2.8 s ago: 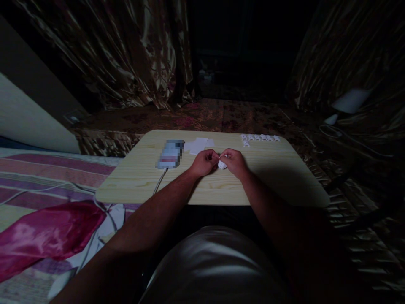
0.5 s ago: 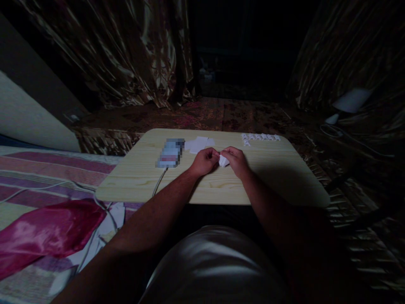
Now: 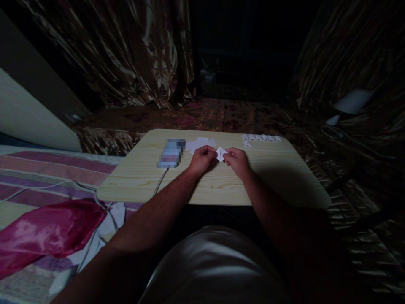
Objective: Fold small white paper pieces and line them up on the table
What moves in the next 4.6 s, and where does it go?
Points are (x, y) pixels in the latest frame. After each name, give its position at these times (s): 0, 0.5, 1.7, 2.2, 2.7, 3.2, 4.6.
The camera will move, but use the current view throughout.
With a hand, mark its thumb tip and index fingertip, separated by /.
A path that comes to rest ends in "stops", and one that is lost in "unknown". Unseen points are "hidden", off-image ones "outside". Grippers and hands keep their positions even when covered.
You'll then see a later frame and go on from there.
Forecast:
small white folded paper: (221, 154) (220, 156) (217, 151) (219, 152) (217, 152) (215, 151) (213, 150)

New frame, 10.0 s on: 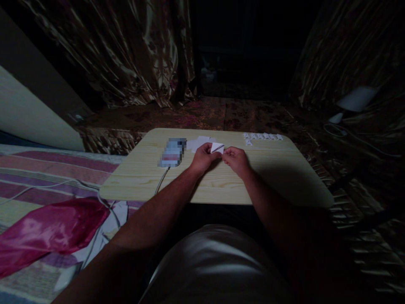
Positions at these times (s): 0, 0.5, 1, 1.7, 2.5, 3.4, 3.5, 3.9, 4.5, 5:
left hand: (222, 154)/(219, 148) (221, 155)/(217, 155) (222, 158)/(219, 157) (224, 159)/(221, 158) (224, 161)/(223, 159) stops

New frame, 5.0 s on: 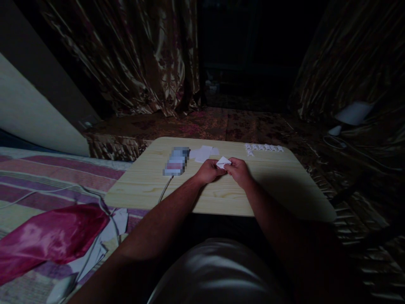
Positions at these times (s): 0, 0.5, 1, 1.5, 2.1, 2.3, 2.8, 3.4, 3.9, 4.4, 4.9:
small white folded paper: (223, 163) (223, 161) (223, 162) (223, 164) (221, 165) (221, 165) (224, 166) (223, 170) (221, 173) stops

